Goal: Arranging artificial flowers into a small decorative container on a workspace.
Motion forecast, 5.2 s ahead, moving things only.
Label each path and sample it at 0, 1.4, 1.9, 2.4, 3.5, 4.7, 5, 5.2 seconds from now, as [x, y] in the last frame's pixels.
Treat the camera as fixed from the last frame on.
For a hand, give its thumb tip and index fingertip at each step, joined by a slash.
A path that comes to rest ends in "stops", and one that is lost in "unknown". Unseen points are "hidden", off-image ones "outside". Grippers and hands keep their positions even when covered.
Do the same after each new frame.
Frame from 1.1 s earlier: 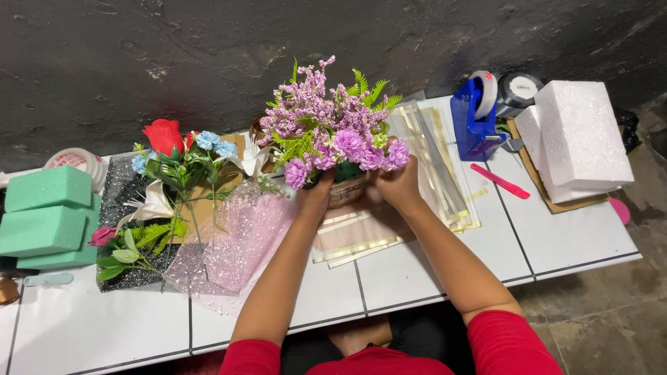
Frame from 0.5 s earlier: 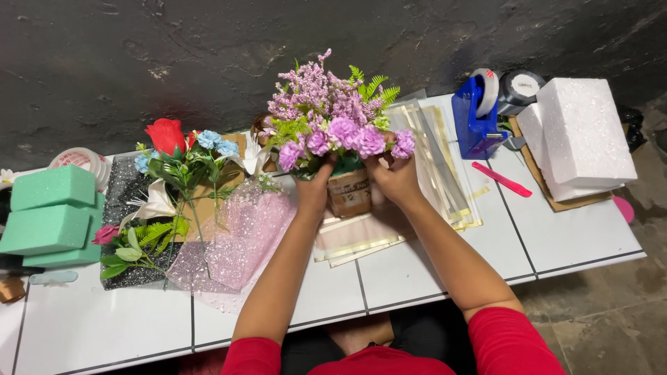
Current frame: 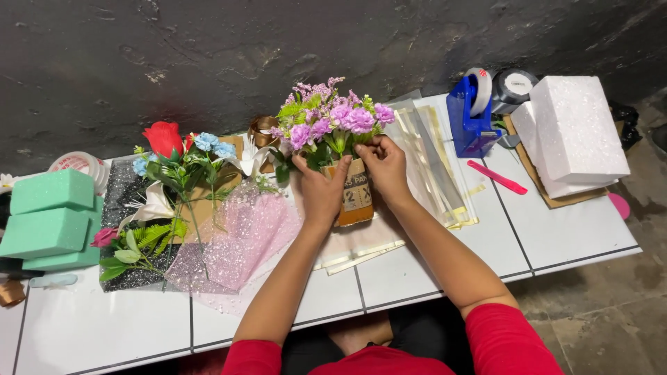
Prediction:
left hand: [348, 159]/[302, 153] [360, 168]/[339, 144] [359, 172]/[341, 148] [359, 171]/[340, 147] [358, 174]/[341, 158] [359, 173]/[341, 164] [358, 176]/[311, 161] [354, 174]/[305, 163]
right hand: [357, 146]/[363, 145] [363, 145]/[369, 152] [359, 140]/[367, 136] [357, 141]/[364, 142] [353, 146]/[358, 148] [357, 152]/[360, 148] [372, 163]/[381, 170] [350, 168]/[350, 165]

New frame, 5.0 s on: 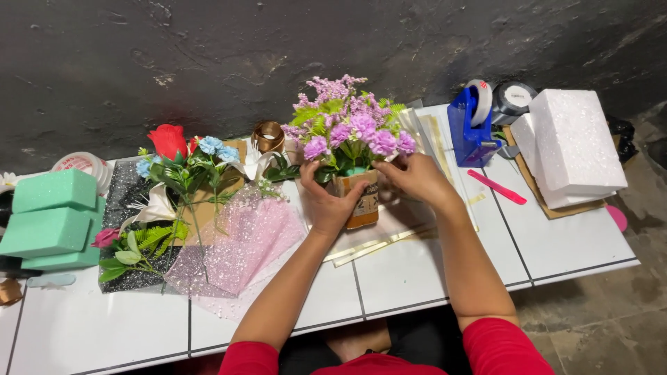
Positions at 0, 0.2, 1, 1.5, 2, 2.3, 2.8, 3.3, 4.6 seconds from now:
purple flower arrangement in cardboard pot: [350, 152] [351, 152] [352, 149] [354, 151] [357, 149] [361, 151] [356, 155] [358, 155] [364, 157]
left hand: [365, 182]/[318, 166] [361, 180]/[313, 168] [355, 185]/[316, 169] [367, 184]/[333, 157] [363, 182]/[334, 158] [338, 170]/[332, 159] [336, 164]/[328, 158] [336, 167]/[339, 173] [359, 172]/[343, 178]
right hand: [380, 169]/[387, 176] [358, 174]/[358, 171] [337, 173]/[341, 168] [377, 169]/[382, 177] [375, 158]/[382, 155] [373, 156]/[379, 150] [370, 160]/[374, 152] [377, 159]/[376, 157] [382, 168]/[381, 170]

